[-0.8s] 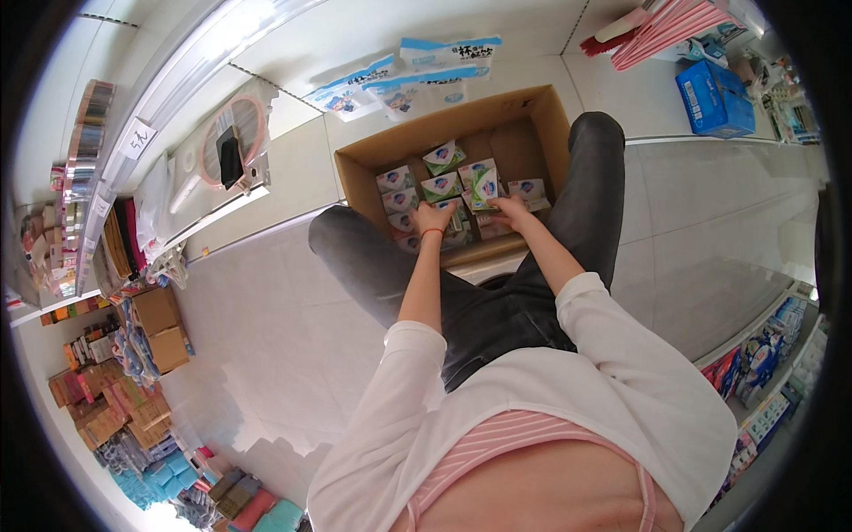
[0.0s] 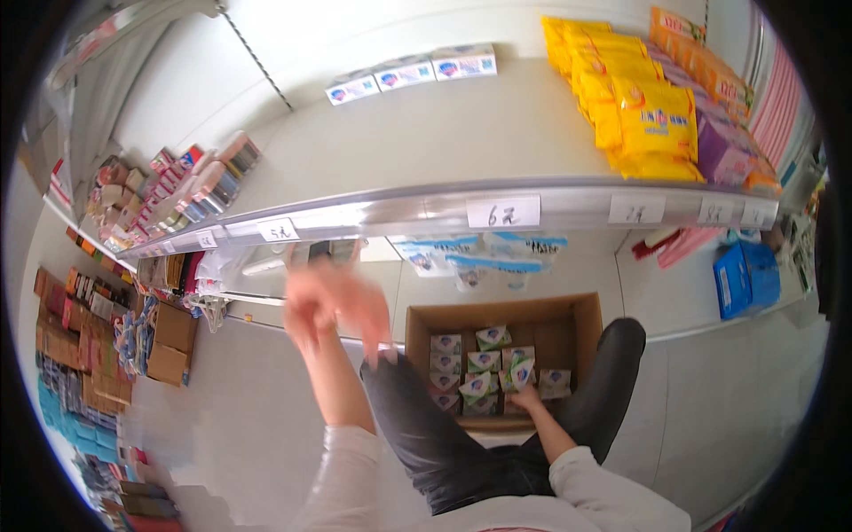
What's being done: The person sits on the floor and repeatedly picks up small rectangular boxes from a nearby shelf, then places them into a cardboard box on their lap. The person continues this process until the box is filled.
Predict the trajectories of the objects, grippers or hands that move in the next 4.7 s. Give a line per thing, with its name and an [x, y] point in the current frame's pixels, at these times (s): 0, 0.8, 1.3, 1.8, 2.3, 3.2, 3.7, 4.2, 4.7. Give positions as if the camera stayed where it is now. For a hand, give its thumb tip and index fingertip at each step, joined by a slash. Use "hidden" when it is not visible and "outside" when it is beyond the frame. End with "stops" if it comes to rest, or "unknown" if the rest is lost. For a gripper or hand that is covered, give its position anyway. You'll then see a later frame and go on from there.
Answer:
white Safeguard soap box: [351, 88] [351, 88] [351, 88] [351, 83] [353, 83] [353, 83] [358, 63] [414, 56] [414, 57]
white Safeguard soap box: [465, 61] [465, 61] [465, 61] [453, 58] [457, 58] [462, 62] [463, 72] [443, 92] [444, 95]
left hand: [323, 332]/[368, 304] [350, 89]/[327, 92] [351, 71]/[332, 85] [360, 77]/[345, 81] [362, 78]/[346, 80] [379, 81]/[343, 89] [385, 48]/[357, 65] [426, 35]/[423, 40] [372, 41]/[372, 65]
right hand: [508, 396]/[515, 385] [484, 297]/[456, 242] [473, 51]/[495, 49] [466, 69]/[486, 55] [472, 77]/[483, 53] [468, 75]/[498, 50] [471, 79]/[486, 59] [439, 86]/[444, 52] [433, 23]/[444, 51]

